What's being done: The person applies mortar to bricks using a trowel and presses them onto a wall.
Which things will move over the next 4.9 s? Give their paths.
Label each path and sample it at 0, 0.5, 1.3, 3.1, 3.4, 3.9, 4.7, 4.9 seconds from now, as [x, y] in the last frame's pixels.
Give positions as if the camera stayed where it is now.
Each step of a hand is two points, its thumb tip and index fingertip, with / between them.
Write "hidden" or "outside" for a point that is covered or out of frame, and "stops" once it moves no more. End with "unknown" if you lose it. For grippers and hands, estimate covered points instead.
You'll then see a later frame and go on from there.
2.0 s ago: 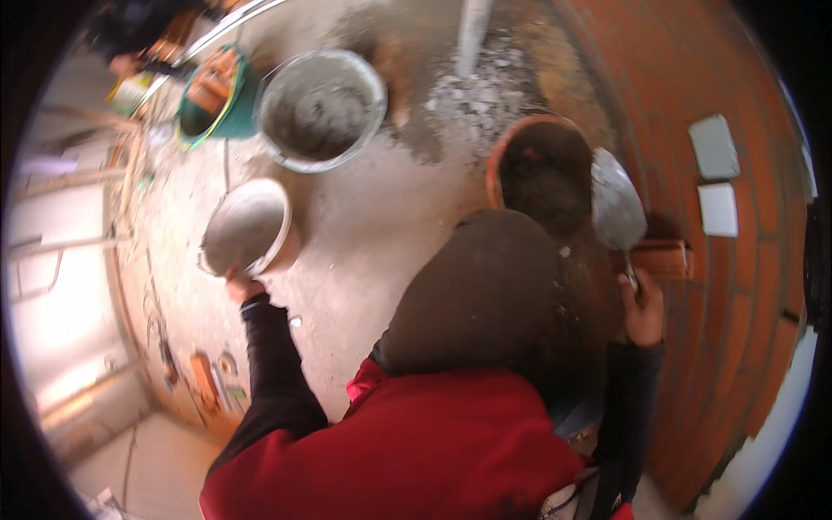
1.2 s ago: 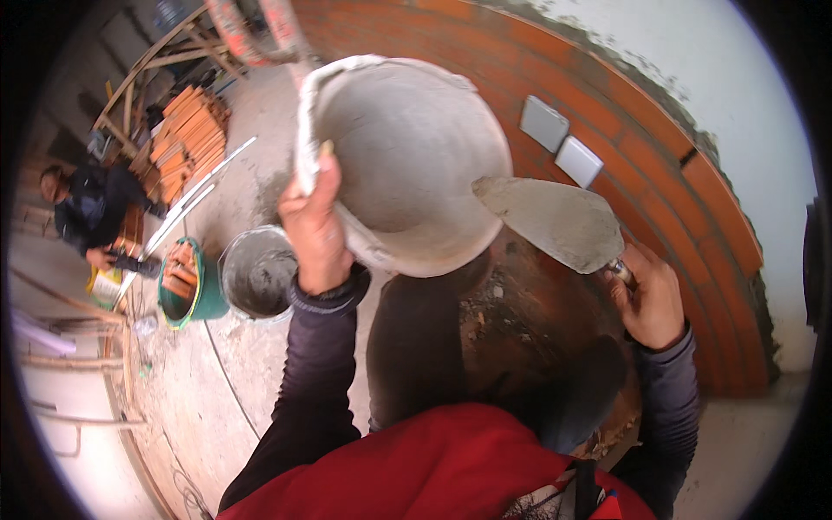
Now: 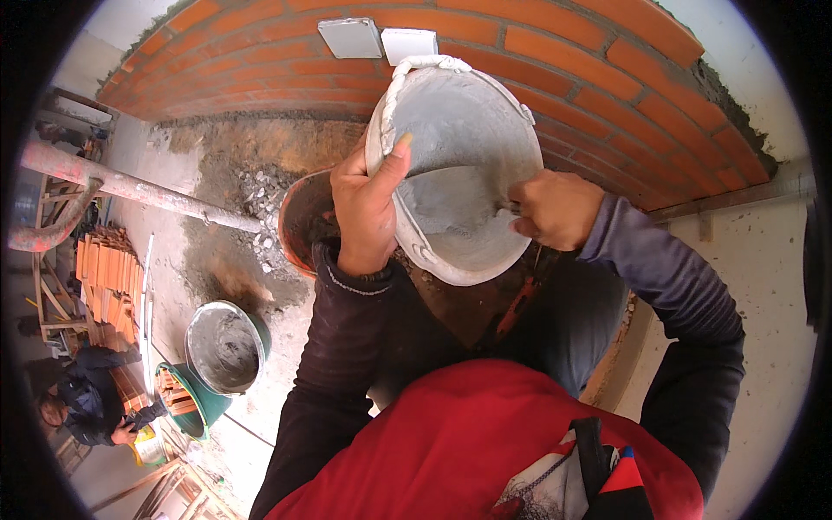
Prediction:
white plastic bucket: [455, 172] [436, 153] [438, 145] [492, 137] [488, 137] [479, 137] [453, 137] [446, 137]
steel trowel with wooden handle: [452, 199] [486, 173] outside [710, 34] [720, 49] outside outside outside
left hand: [405, 143]/[410, 123] [369, 137]/[386, 117] [375, 128]/[387, 110] [401, 126]/[413, 113] stops
right hand: [518, 224]/[526, 208] [573, 209]/[577, 196] [701, 14]/[709, 32] unknown

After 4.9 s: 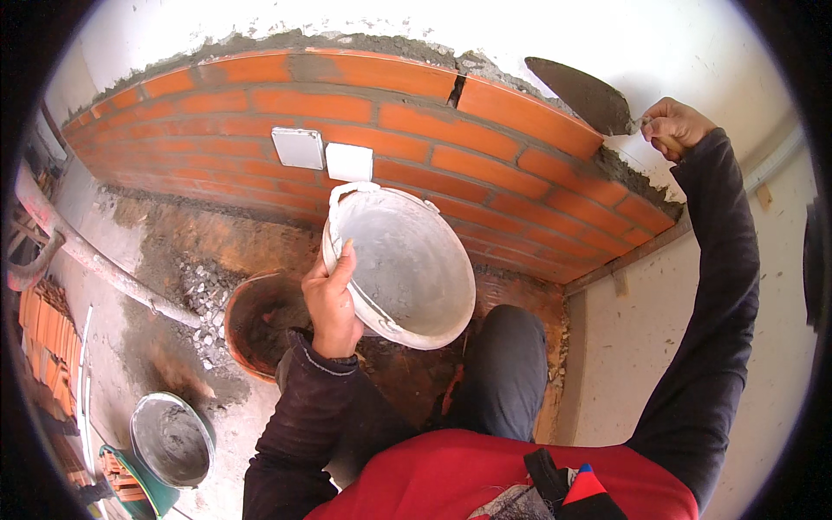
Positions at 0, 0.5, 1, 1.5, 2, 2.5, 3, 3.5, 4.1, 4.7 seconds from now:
white plastic bucket: [400, 266] [409, 267] [216, 313] [255, 504] outside outside stops
steel trowel with wooden handle: [585, 96] [584, 102] [422, 220] [296, 292] [311, 336] [292, 326] [323, 315] [337, 320] [339, 293] [347, 323]
orange mortar bucket: [269, 325] [269, 325] [269, 325] [269, 325] [269, 325] [269, 325] [287, 327] [292, 319] [301, 320] [316, 314]
left hand: [345, 247]/[354, 230] [342, 247]/[353, 231] [135, 381]/[142, 346] outside outside [248, 402]/[258, 396] [250, 318]/[260, 311] [264, 313]/[270, 301] [273, 308]/[276, 298] [279, 305]/[282, 298]
right hand: [648, 132]/[656, 141] [646, 139]/[650, 143] [482, 253]/[486, 250] [332, 287]/[337, 280] [332, 324]/[337, 313] [324, 322]/[339, 313] [348, 314]/[362, 300] [370, 333]/[376, 324] [381, 293]/[392, 281] [379, 323]/[392, 310]

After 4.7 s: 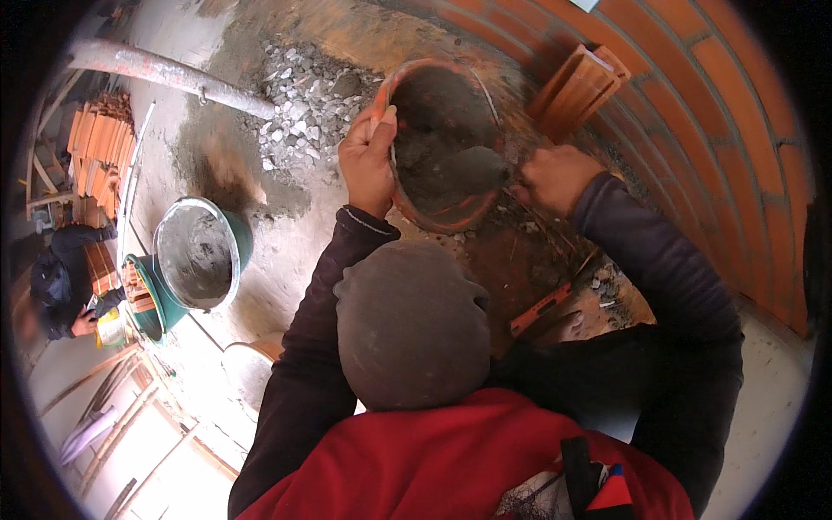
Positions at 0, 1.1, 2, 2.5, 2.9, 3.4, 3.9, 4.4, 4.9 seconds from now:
steel trowel with wooden handle: [473, 170] hidden hidden hidden hidden hidden hidden hidden [672, 116]
left hand: [386, 113]/[394, 104] [369, 118]/[372, 92] [360, 119]/[368, 94] [348, 119]/[362, 100] [348, 119]/[360, 99] [351, 118]/[359, 94] [345, 117]/[358, 97] [349, 118]/[362, 98] [382, 115]/[387, 97]

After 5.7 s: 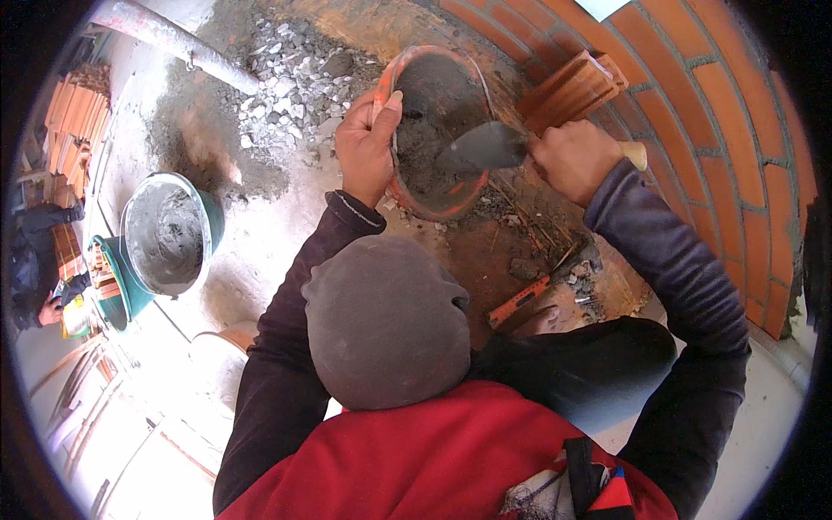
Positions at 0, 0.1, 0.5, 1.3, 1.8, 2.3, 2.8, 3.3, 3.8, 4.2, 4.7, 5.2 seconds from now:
steel trowel with wooden handle: [486, 147] [472, 165] [445, 172] [757, 138] [740, 74] [767, 124] [757, 105] [744, 78] [756, 112] hidden [718, 53] [767, 110]
orange mortar bucket: [435, 133] [436, 133] [430, 131] [429, 127] [429, 128] [427, 127] [423, 127] stops
left hand: [392, 101]/[402, 111] [392, 102]/[402, 114] [373, 102]/[387, 99] [352, 97]/[366, 76] [355, 97]/[369, 79] [354, 97]/[371, 85] [346, 98]/[361, 78] [348, 100]/[363, 80] [339, 103]/[357, 86] stops
right hand: [544, 170]/[546, 164] [531, 179]/[537, 170] [511, 204]/[519, 195] [761, 236]/[754, 228] [751, 168]/[749, 169] [770, 216]/[772, 219] [743, 200]/[737, 198] [740, 156]/[737, 167] [761, 211]/[762, 220] [750, 188]/[748, 192] [726, 137]/[725, 146] [755, 189]/[752, 195]

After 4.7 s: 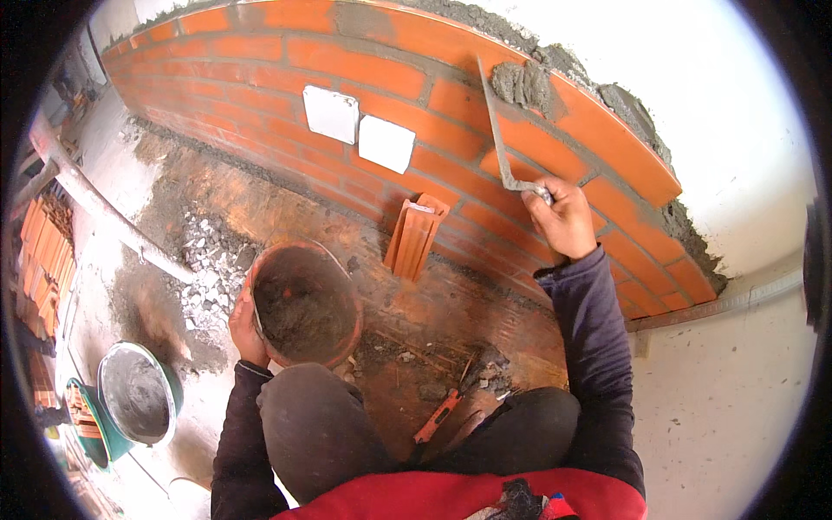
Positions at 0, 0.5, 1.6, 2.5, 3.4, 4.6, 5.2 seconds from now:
steel trowel with wooden handle: [497, 133] [563, 140] [539, 152] [507, 161] [499, 142] [631, 230] [646, 263]
orange mortar bucket: [304, 304] [303, 305] [294, 307] [289, 307] [288, 309] [275, 310] [275, 310]
left hand: [244, 296]/[255, 279] [244, 297]/[255, 278] [229, 298]/[244, 280] [225, 302]/[239, 283] [219, 300]/[240, 280] [186, 283]/[188, 284] [578, 184]/[596, 128]
right hand: [530, 201]/[536, 208] [582, 218]/[583, 226] [533, 243]/[512, 252] [484, 233]/[478, 240] [508, 217]/[517, 220] [632, 297]/[636, 296] [637, 320]/[638, 329]

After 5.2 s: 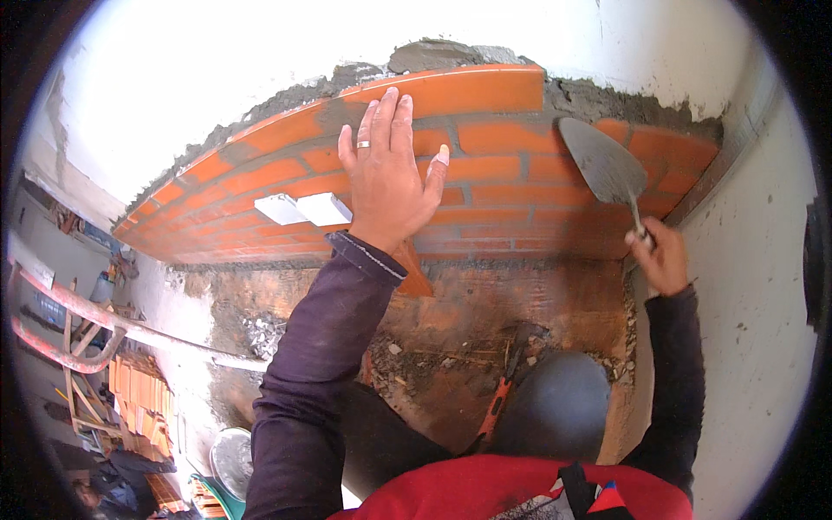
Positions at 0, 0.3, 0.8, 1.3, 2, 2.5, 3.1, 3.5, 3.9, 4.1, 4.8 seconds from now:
steel trowel with wooden handle: [606, 162] [488, 273] [431, 300] [447, 311] [405, 69] [386, 45] [424, 17] [474, 8] [505, 166] [426, 251] [337, 356]
left hand: [436, 152]/[406, 99] [418, 152]/[404, 103] [414, 153]/[406, 103] [418, 155]/[408, 104] [442, 148]/[404, 104] [452, 140]/[408, 98] [455, 143]/[412, 99] [439, 139]/[394, 100] [351, 156]/[314, 132] [293, 250]/[272, 228] [276, 377]/[291, 362]
right hand: [631, 230]/[641, 238] [572, 236]/[571, 221] [463, 210]/[443, 204] [471, 205]/[452, 199] [492, 36]/[511, 24] outside outside outside [580, 214]/[589, 203] [506, 273]/[508, 263] [375, 357]/[388, 351]

